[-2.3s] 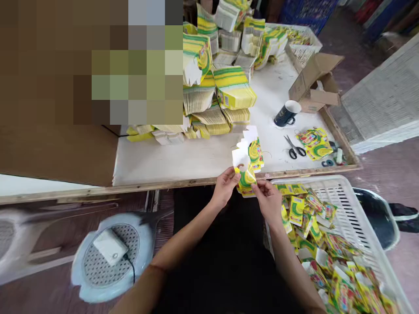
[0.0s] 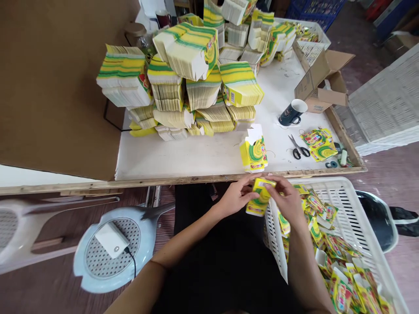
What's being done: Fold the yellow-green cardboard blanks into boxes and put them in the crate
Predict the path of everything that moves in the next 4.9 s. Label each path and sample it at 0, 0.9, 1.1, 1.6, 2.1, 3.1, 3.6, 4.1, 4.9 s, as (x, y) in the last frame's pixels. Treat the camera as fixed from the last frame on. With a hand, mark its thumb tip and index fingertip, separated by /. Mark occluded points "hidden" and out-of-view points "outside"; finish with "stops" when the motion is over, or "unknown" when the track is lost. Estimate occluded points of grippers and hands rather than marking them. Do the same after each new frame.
yellow-green cardboard box blank: (261, 196) (302, 211) stops
yellow-green cardboard box blank: (257, 151) (257, 151) (257, 151) (257, 151) (257, 151) (270, 157) (278, 163) (246, 189) (241, 193)
left hand: (262, 194)/(262, 175) (258, 182)/(262, 162) (256, 178)/(262, 163) (255, 174)/(261, 161) (256, 173)/(261, 162) (257, 181)/(267, 174) (257, 173)/(255, 158) (242, 191)/(251, 187) (250, 188)/(251, 184)
right hand: (271, 183)/(268, 179) (268, 165)/(265, 161) (272, 165)/(270, 159) (268, 165)/(264, 166) (278, 183)/(273, 183) (268, 169)/(270, 171) (280, 172)/(281, 173) (259, 187)/(260, 187) (254, 190)/(248, 181)

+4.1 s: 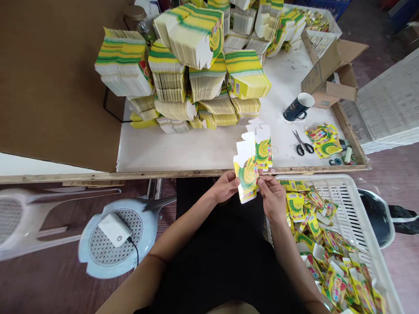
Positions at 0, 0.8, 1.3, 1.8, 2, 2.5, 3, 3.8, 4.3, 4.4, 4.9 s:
yellow-green cardboard box blank: (247, 175) (241, 184) (242, 190) (245, 185) (241, 182) (249, 181) (251, 180) (251, 181) (257, 192) (257, 194) (254, 190)
left hand: (241, 181)/(250, 178) (250, 179)/(251, 176) (260, 190)/(254, 191) (266, 196)/(254, 193) (262, 185)/(251, 181) (255, 184)/(261, 180) (257, 184)/(258, 174) (255, 180)/(248, 169) (260, 191)/(255, 179) (257, 190)/(250, 179) (166, 162)/(183, 169)
right hand: (258, 179)/(259, 178) (253, 181)/(247, 172) (257, 183)/(250, 178) (254, 184)/(254, 185) (249, 189)/(251, 182) (250, 189)/(248, 193) (253, 189)/(252, 198) (255, 185)/(256, 189) (264, 185)/(262, 180) (265, 185)/(262, 185) (266, 181)/(263, 183)

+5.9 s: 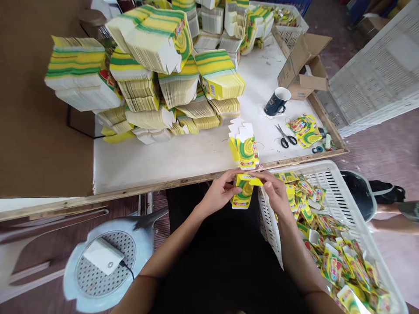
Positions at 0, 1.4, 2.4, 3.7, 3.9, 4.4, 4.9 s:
yellow-green cardboard box blank: (247, 149) (247, 149) (247, 169) (243, 171) (245, 172) (248, 183) (252, 190)
left hand: (245, 188)/(245, 172) (245, 172)/(251, 165) (244, 170)/(253, 163) (243, 171)/(245, 171) (246, 174)/(248, 171) (251, 184)/(244, 167) (255, 190)/(249, 165)
right hand: (256, 181)/(249, 176) (267, 177)/(265, 175) (259, 176)/(259, 171) (252, 177)/(254, 176) (254, 176)/(256, 172) (257, 178)/(258, 164) (261, 175)/(259, 167)

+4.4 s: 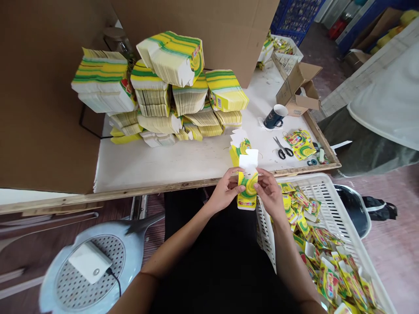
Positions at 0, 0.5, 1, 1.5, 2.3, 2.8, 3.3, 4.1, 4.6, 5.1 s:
yellow-green cardboard box blank: (247, 186) (250, 192) (248, 193) (252, 194) hidden hidden hidden hidden hidden hidden
yellow-green cardboard box blank: (243, 146) (243, 146) (243, 146) (243, 146) (243, 146) (256, 173) (252, 177) (262, 195) stops
left hand: (249, 188)/(243, 172) (253, 194)/(248, 171) (251, 191)/(251, 176) (256, 192)/(253, 176) (245, 174)/(251, 169) (247, 178)/(249, 163) (249, 178)/(257, 175) (258, 195)/(256, 181) (257, 194)/(259, 177) (259, 193)/(259, 174)
right hand: (255, 183)/(256, 170) (259, 181)/(257, 173) (253, 184)/(255, 175) (259, 182)/(258, 176) (269, 178)/(264, 180) (263, 182)/(263, 179) (255, 185)/(254, 182) (267, 185)/(265, 181) (278, 179)/(271, 174) (257, 185)/(259, 176)

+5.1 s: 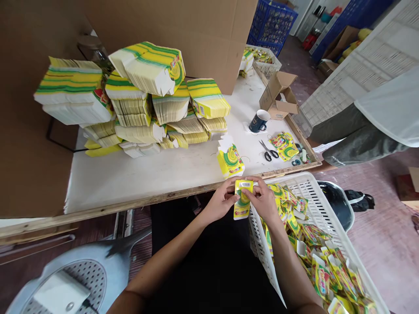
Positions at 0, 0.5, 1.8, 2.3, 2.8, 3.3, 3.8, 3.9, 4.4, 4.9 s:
yellow-green cardboard box blank: (243, 199) (274, 198) hidden hidden hidden hidden hidden hidden hidden hidden
yellow-green cardboard box blank: (231, 157) (231, 157) (236, 183) (238, 182) (244, 197) (242, 197) (241, 197) (243, 198) (273, 197) hidden
yellow-green cardboard box blank: hidden hidden hidden hidden (230, 157) (230, 157) (230, 157) (230, 157) (230, 157) (242, 168)
left hand: (245, 198)/(245, 178) (246, 187)/(247, 169) (234, 187)/(245, 181) (236, 183)/(228, 171) (242, 197)/(241, 182) (240, 197)/(242, 181) (241, 195)/(241, 178) (244, 196)/(244, 180) (234, 178)/(239, 171) (240, 193)/(246, 189)
right hand: (243, 189)/(245, 180) (274, 187)/(275, 181) (243, 188)/(242, 183) (242, 187)/(244, 189) (251, 188)/(249, 182) (256, 187)/(248, 185) (244, 189)/(245, 179) (247, 188)/(246, 178) (268, 188)/(270, 182) (251, 177)/(253, 176)

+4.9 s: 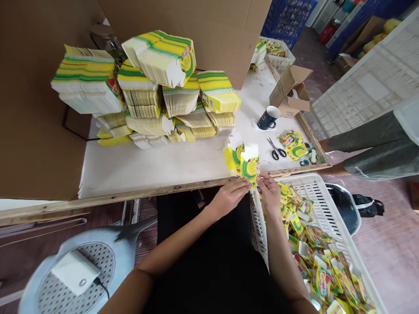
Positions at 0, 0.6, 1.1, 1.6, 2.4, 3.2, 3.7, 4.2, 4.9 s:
yellow-green cardboard box blank: (249, 167) (238, 173) (237, 180) (236, 179) (245, 198) (242, 195) (276, 202) hidden hidden
yellow-green cardboard box blank: hidden hidden hidden hidden (239, 153) (239, 153) (239, 153) (254, 167) (240, 182)
left hand: (247, 192)/(253, 188) (236, 182)/(246, 180) (234, 185)/(247, 181) (235, 178)/(238, 177) (245, 196)/(240, 176) (245, 190)/(245, 176) (246, 181)/(247, 165) (245, 192)/(253, 188) (240, 184)/(249, 181)
right hand: (258, 176)/(260, 175) (245, 187)/(246, 184) (243, 187)/(236, 187) (241, 189)/(242, 200) (252, 185)/(249, 186) (243, 186)/(245, 175) (275, 186)/(277, 181) (261, 178)/(261, 176) (247, 187)/(246, 183)

